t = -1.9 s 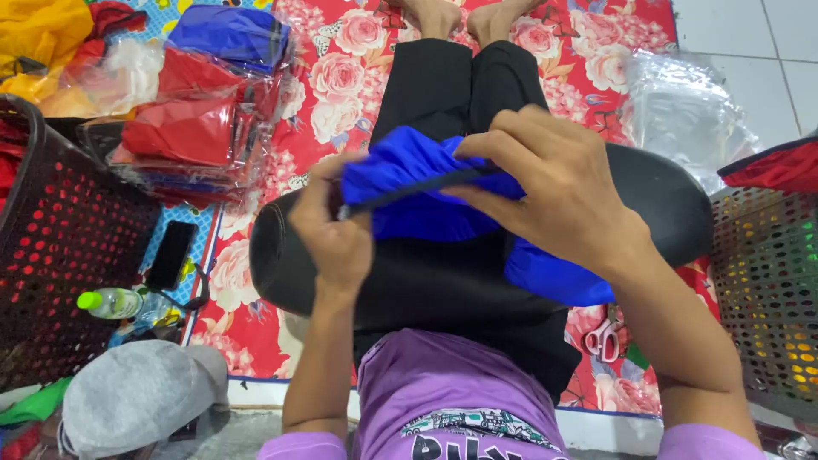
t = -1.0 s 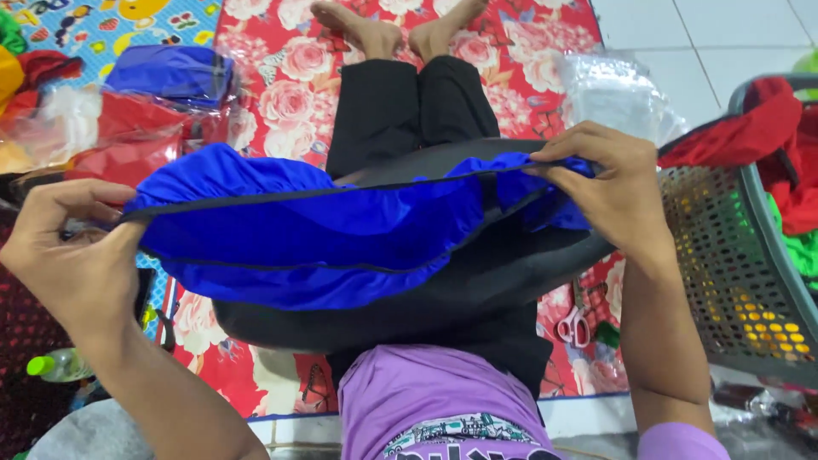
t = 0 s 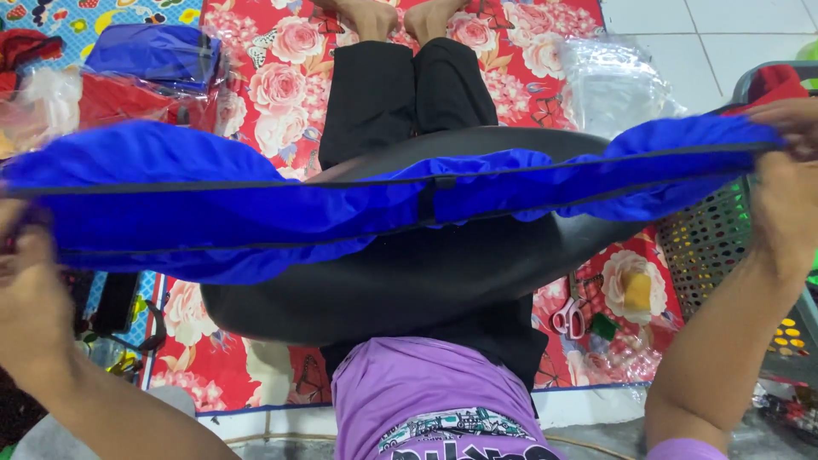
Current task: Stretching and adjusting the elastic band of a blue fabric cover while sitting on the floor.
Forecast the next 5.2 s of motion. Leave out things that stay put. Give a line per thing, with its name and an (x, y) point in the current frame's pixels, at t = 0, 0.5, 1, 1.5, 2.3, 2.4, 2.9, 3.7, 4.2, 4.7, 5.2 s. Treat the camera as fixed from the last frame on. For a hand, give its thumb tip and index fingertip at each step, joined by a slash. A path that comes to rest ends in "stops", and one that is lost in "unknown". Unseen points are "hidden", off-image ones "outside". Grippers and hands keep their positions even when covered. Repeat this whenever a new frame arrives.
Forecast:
blue fabric seat cover with black elastic trim: (383, 202) (406, 218) (398, 206) (394, 209) (390, 213) (389, 209) (397, 210) (398, 217) (400, 213) (395, 211) (382, 213)
left hand: (66, 218)/(64, 202) (293, 269)/(299, 249) (413, 217)/(420, 212) (421, 223)/(424, 209) (415, 215)/(421, 234) (409, 211)/(410, 244) (417, 218)/(408, 248) (410, 231)/(415, 246) (437, 249)/(431, 225) (423, 229)/(428, 243) (416, 229)/(421, 244)
right hand: (743, 166)/(740, 124) (520, 291)/(507, 224) (470, 221)/(454, 214) (437, 230)/(436, 212) (434, 237)/(436, 237) (442, 235)/(441, 241) (446, 233)/(442, 245) (457, 228)/(459, 241) (453, 232)/(459, 241) (456, 226)/(459, 236) (503, 224)/(509, 227)

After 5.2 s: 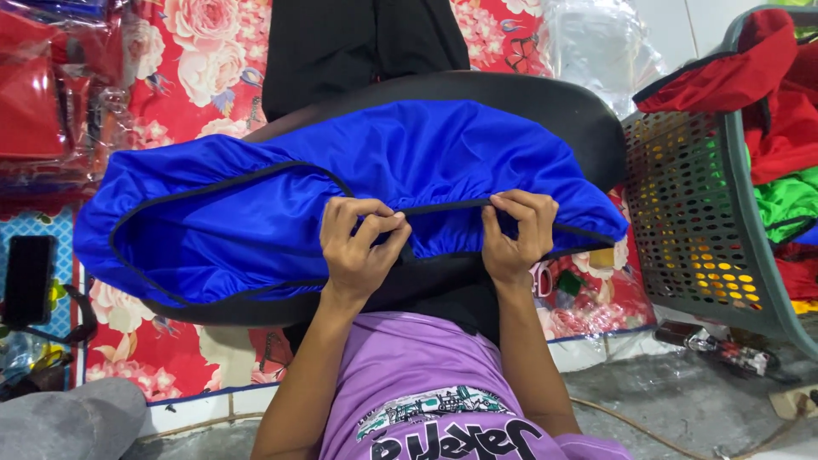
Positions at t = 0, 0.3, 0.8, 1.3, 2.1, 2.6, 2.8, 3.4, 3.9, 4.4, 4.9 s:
left hand: (391, 205)/(398, 225) (391, 206)/(399, 225) (413, 207)/(418, 205) (410, 195)/(401, 217) (401, 220)/(405, 232) (444, 207)/(451, 222) (422, 208)/(421, 224) (410, 214)/(407, 228) (406, 213)/(405, 227) (427, 205)/(425, 211) (416, 196)/(414, 212)
right hand: (488, 198)/(494, 200) (491, 206)/(497, 203) (479, 197)/(485, 193) (491, 190)/(489, 218) (494, 199)/(498, 205) (478, 210)/(480, 226) (497, 208)/(496, 222) (538, 225)/(535, 236) (568, 215)/(564, 227) (500, 214)/(498, 214) (517, 207)/(513, 219)

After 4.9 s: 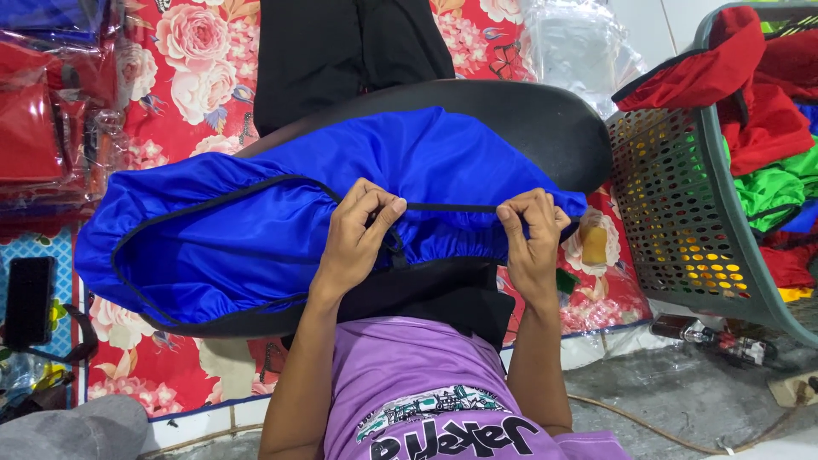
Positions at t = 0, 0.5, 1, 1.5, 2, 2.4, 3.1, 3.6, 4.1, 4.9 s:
blue fabric seat cover with black elastic trim: (330, 204) (324, 205) (315, 211) (316, 213) (318, 217) (314, 215) (321, 216) (313, 213) (317, 214) (338, 197)
left hand: (401, 199)/(401, 214) (395, 213)/(403, 218) (435, 231)/(437, 218) (421, 203)/(428, 227) (446, 210)/(442, 229) (421, 205)/(428, 222) (431, 211)/(438, 212) (405, 201)/(408, 215) (401, 200)/(409, 216) (413, 196)/(414, 211)
right hand: (500, 205)/(498, 217) (491, 208)/(491, 215) (509, 212)/(506, 228) (489, 212)/(488, 226) (476, 216)/(475, 227) (507, 210)/(506, 223) (509, 206)/(507, 203) (497, 218)/(493, 228) (494, 201)/(496, 215) (515, 195)/(518, 209)

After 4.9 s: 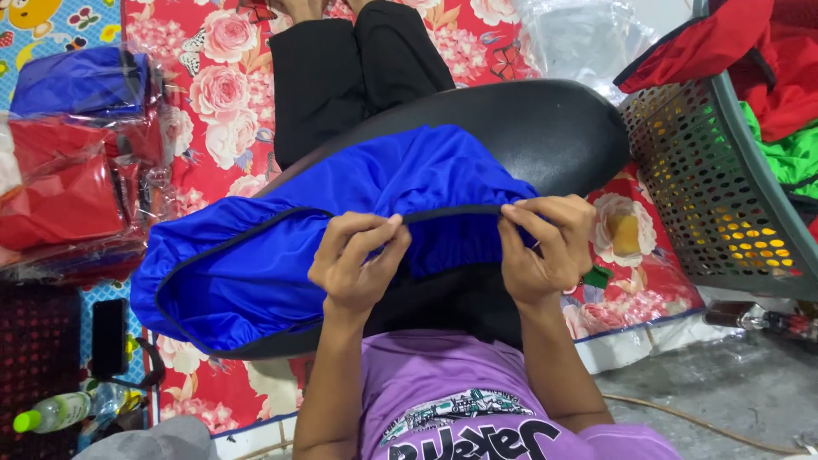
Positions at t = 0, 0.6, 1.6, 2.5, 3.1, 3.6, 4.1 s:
blue fabric seat cover with black elastic trim: (330, 224) (339, 221) (327, 231) (318, 237) (308, 238) (397, 258) (368, 278)
left hand: (399, 214)/(399, 228) (364, 219)/(371, 231) (398, 223)/(401, 232) (427, 214)/(435, 225) (402, 209)/(402, 226) (415, 315)/(407, 325) (351, 235)/(352, 245)
right hand: (500, 199)/(504, 213) (539, 203)/(541, 214) (499, 210)/(493, 226) (466, 206)/(477, 220) (487, 202)/(493, 215) (690, 331)/(673, 329) (462, 216)/(464, 222)

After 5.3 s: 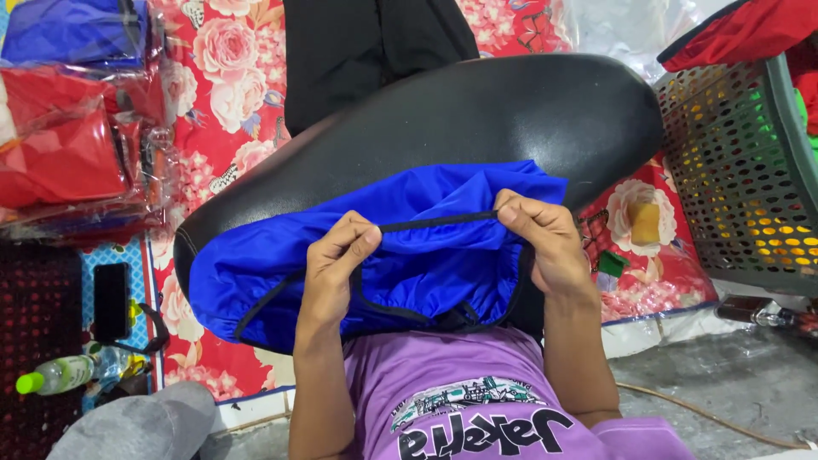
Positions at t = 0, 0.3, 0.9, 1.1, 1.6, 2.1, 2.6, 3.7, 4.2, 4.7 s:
blue fabric seat cover with black elastic trim: (390, 256) (394, 246) (396, 230) (415, 249) (462, 233) (465, 228) (460, 227) (452, 226) (457, 225) (460, 220)
left hand: (374, 229)/(384, 249) (395, 242)/(404, 233) (447, 235)/(456, 244) (412, 217)/(414, 238) (377, 233)/(384, 248) (371, 228)/(378, 246) (350, 221)/(357, 232) (366, 206)/(372, 213) (412, 231)/(414, 222) (390, 240)/(391, 230)
right hand: (502, 209)/(507, 236) (474, 230)/(486, 225) (482, 224)/(483, 251) (529, 196)/(519, 217) (503, 211)/(498, 200) (530, 198)/(523, 205) (540, 183)/(536, 183) (534, 176)/(527, 196) (502, 203)/(503, 195) (518, 209)/(525, 224)

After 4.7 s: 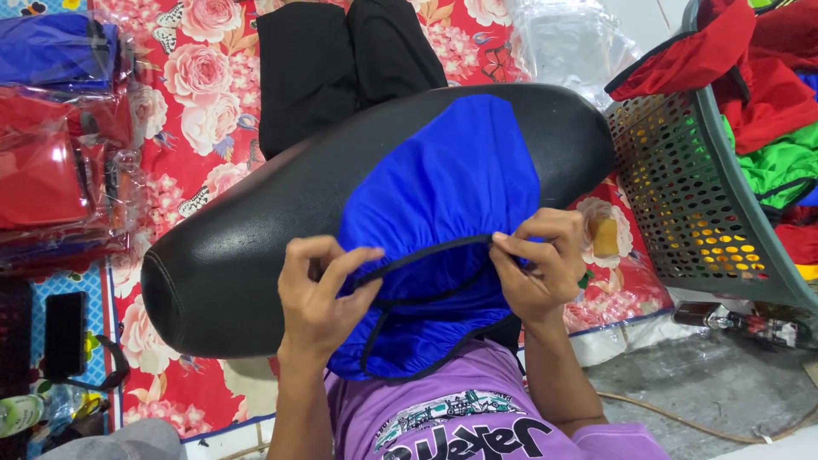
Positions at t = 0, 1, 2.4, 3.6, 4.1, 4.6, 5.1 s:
blue fabric seat cover with black elastic trim: (437, 236) (424, 236) (427, 245) (431, 249) (433, 247) (419, 240) (423, 221)
left hand: (370, 258)/(372, 248) (342, 217)/(349, 226) (357, 228)/(363, 222) (372, 245)/(371, 238) (328, 246)/(333, 225) (435, 242)/(435, 252) (378, 246)/(386, 262)
right hand: (491, 225)/(498, 239) (457, 259)/(453, 253) (450, 237)/(449, 214) (464, 240)/(457, 224) (491, 225)/(504, 232) (467, 238)/(468, 247) (556, 211)/(556, 225)

